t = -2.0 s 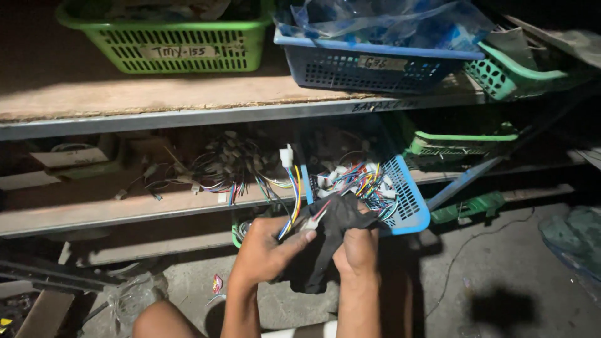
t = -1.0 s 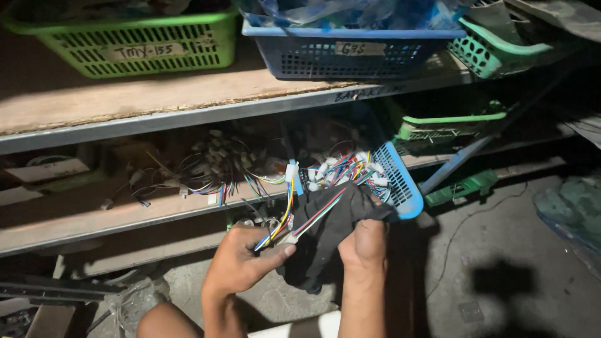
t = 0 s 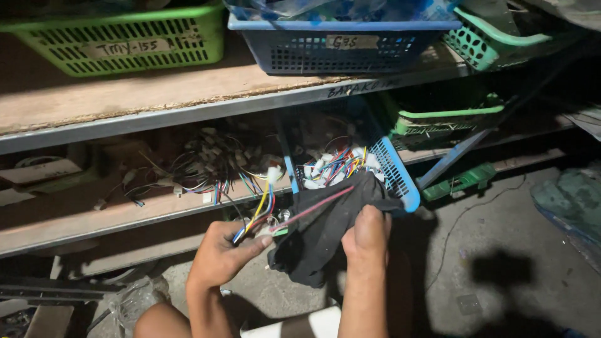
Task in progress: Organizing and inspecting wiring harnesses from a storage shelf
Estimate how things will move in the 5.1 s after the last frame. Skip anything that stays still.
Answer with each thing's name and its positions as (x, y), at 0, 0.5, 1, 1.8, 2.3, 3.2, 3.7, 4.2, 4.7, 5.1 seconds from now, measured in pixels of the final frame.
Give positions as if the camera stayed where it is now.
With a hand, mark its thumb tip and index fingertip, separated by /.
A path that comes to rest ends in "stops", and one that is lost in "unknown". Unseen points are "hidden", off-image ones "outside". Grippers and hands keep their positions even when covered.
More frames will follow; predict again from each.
dark cleaning cloth: (324, 230) (332, 226) (292, 239) (285, 243) (285, 247) (288, 246) (281, 250) (316, 233) (326, 229) (320, 232)
multicolored wiring harness with white plug: (260, 214) (286, 178) (242, 171) (245, 185) (248, 167) (260, 179) (262, 190) (279, 214) (312, 178) (293, 175)
yellow wiring harness: (260, 207) (293, 171) (241, 165) (250, 178) (249, 166) (287, 171) (279, 174) (359, 174) (357, 174) (352, 176)
left hand: (264, 243)/(262, 245) (296, 183)/(297, 204) (259, 199)/(266, 171) (261, 203)/(263, 212) (261, 205)/(268, 181) (256, 205)/(268, 196) (278, 214)/(275, 216) (273, 234)/(267, 237) (319, 188)/(314, 186) (282, 184)/(298, 181)
right hand: (356, 188)/(349, 177) (349, 184)/(342, 177) (304, 186)/(297, 183) (293, 238)/(281, 213) (289, 212)/(283, 209) (302, 195)/(291, 187) (288, 201)/(282, 202) (367, 188)/(357, 179) (358, 180)/(358, 182) (370, 176)/(372, 180)

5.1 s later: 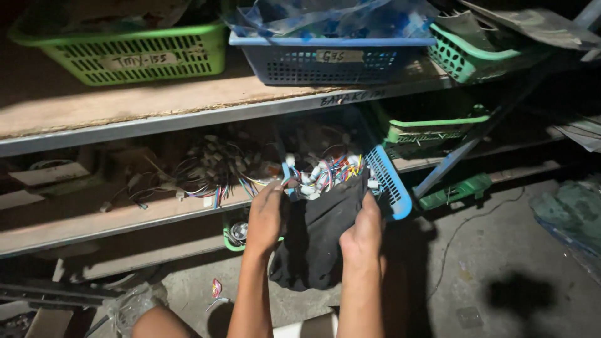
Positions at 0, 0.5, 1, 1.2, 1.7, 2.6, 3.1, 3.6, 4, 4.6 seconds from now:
dark cleaning cloth: (315, 235) (300, 236) (289, 244) (280, 244) (257, 242) (247, 252) (260, 283) (266, 262) (238, 249) (247, 250)
multicolored wiring harness with white plug: (288, 178) (269, 174) (274, 187) (265, 184) (255, 188) (234, 188) (230, 193) (236, 228) (214, 199) (248, 193)
left hand: (277, 187)/(293, 184) (265, 209)/(275, 193) (264, 212)/(267, 194) (247, 201)/(249, 183) (260, 213)/(253, 213) (218, 203)/(230, 212) (229, 206)/(242, 209) (250, 240)/(246, 237) (223, 216)/(224, 213) (232, 213)/(236, 202)
right hand: (363, 179)/(365, 184) (317, 190)/(312, 186) (303, 192)/(296, 188) (295, 199)/(291, 195) (259, 202)/(255, 193) (254, 233)/(256, 229) (250, 260)/(252, 267) (276, 192)/(269, 207) (247, 234)/(249, 249) (267, 223)/(266, 226)

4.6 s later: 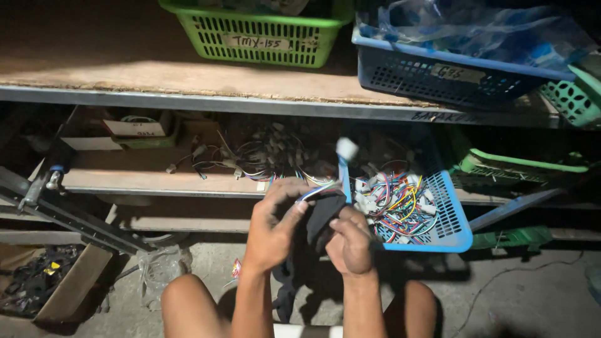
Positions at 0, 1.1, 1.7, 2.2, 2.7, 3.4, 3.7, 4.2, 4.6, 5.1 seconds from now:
dark cleaning cloth: (308, 239) (321, 241) (348, 234) (373, 228) (333, 243) (322, 236) (328, 227) (314, 254) (305, 250) (298, 262)
multicolored wiring harness with white plug: (327, 186) (341, 205) (355, 219) hidden hidden hidden hidden hidden hidden hidden
pink, green and blue wiring harness: hidden hidden hidden hidden hidden (274, 163) (303, 213) (301, 247) (310, 259) (303, 241)
left hand: (307, 201)/(313, 192) (311, 258)/(306, 257) (318, 250)/(311, 250) (359, 194)/(355, 184) (301, 174)/(297, 183) (271, 161)/(275, 168) (306, 213)/(308, 243) (310, 214)/(315, 193) (298, 218)/(297, 214) (278, 212)/(279, 214)
right hand: (331, 219)/(331, 221) (339, 229)/(332, 219) (390, 219)/(387, 219) (391, 213)/(387, 200) (368, 215)/(365, 207) (342, 209)/(342, 213) (334, 210)/(335, 220) (322, 233)/(308, 217) (311, 237)/(303, 237) (309, 240)/(299, 240)

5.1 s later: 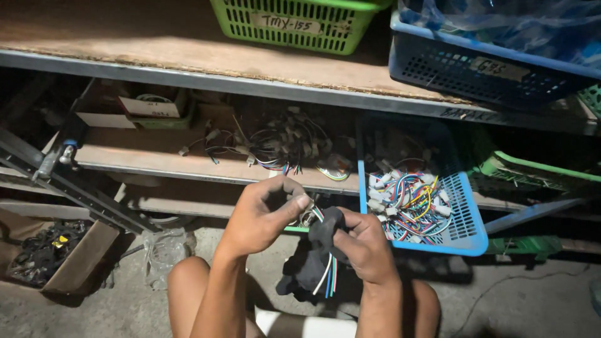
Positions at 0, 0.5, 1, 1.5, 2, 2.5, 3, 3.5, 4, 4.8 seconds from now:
dark cleaning cloth: (317, 255) (326, 257) (343, 229) (345, 238) (343, 246) (357, 238) (394, 249) (351, 241) (288, 237) (274, 236)
pink, green and blue wiring harness: (325, 235) (314, 219) (327, 156) (365, 192) (355, 186) (355, 216) (380, 167) hidden hidden hidden
bunch of wiring harnesses with white connectors: hidden hidden hidden hidden hidden hidden hidden (215, 147) (201, 159) (222, 153)
left hand: (303, 203)/(303, 205) (298, 200)/(298, 199) (300, 181)/(302, 178) (336, 224)/(339, 221) (334, 223)/(333, 225) (336, 252)/(334, 256) (362, 205)/(355, 196) (267, 193)/(263, 186) (200, 161)/(190, 160) (221, 160)/(220, 164)
right hand: (330, 234)/(319, 233) (335, 244)/(319, 239) (348, 209)/(341, 193) (352, 217)/(346, 212) (344, 224)/(338, 213) (374, 216)/(367, 211) (447, 228)/(444, 218) (388, 199)/(378, 191) (316, 195)/(307, 188) (291, 199)/(283, 199)

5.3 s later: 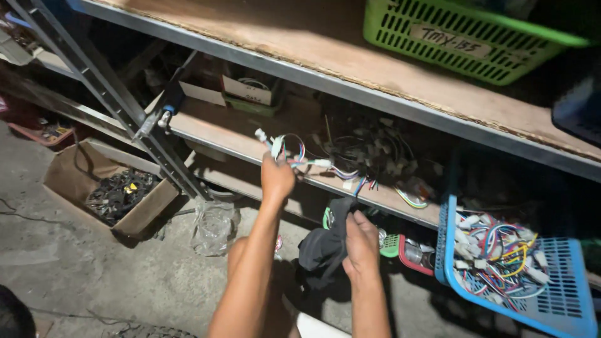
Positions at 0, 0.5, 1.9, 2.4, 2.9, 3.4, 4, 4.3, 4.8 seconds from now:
dark cleaning cloth: (326, 246) (338, 259) (356, 266) (363, 261) (356, 266) (354, 256) (355, 268) (368, 270) (386, 292)
bunch of wiring harnesses with white connectors: (285, 150) (314, 208) (340, 197) (350, 147) (333, 136) (340, 141) (358, 154) (365, 163) (378, 213)
wiring harness with central white connector: (324, 164) (349, 203) (382, 214) (384, 213) (385, 212) (382, 208) (384, 212) (403, 215) (407, 235)
left hand: (281, 161)/(282, 156) (312, 219)/(316, 209) (347, 203)/(346, 188) (373, 145)/(360, 129) (352, 133)/(339, 118) (349, 156)/(345, 161) (371, 155)/(357, 159) (372, 165)/(373, 175) (389, 241)/(384, 226)
right hand: (345, 214)/(336, 210) (353, 210)/(351, 223) (374, 233)/(364, 227) (376, 230)/(367, 222) (378, 228)/(369, 220) (376, 221)/(369, 215) (375, 226)/(370, 219) (395, 235)/(387, 222) (401, 260)/(391, 245)

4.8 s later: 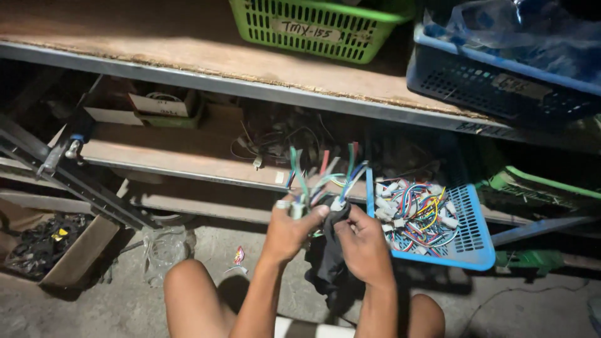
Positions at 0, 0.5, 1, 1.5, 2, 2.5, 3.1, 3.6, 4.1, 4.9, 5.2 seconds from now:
dark cleaning cloth: (329, 258) (338, 260) (336, 258) (358, 263) (349, 256) (352, 257) (364, 252) (364, 245) (376, 249) (367, 248) (382, 244)
bunch of wiring harnesses with white connectors: (303, 188) (299, 190) (322, 206) (300, 199) (319, 208) (320, 208) (327, 211) (323, 203) (316, 204) (338, 209) (339, 210)
wiring harness with central white connector: (338, 204) (315, 200) (336, 222) (357, 234) (350, 225) (344, 225) (355, 225) (352, 220) (345, 219) (363, 224) (364, 230)
left hand: (322, 212)/(318, 200) (315, 210)/(307, 180) (339, 239)/(342, 220) (320, 210)/(318, 214) (345, 237)/(339, 213) (339, 236)/(343, 212) (342, 235)/(342, 220) (339, 228)/(337, 221) (333, 228)/(332, 216) (358, 234)/(359, 219) (355, 237)/(353, 217)
right hand: (337, 226)/(327, 216) (350, 232)/(343, 224) (352, 226)/(350, 213) (376, 229)/(364, 214) (367, 221)/(359, 208) (373, 218)/(363, 217) (387, 222)/(384, 211) (389, 218)/(385, 208) (432, 224)/(429, 216) (396, 216)/(390, 201) (424, 215)/(421, 200)

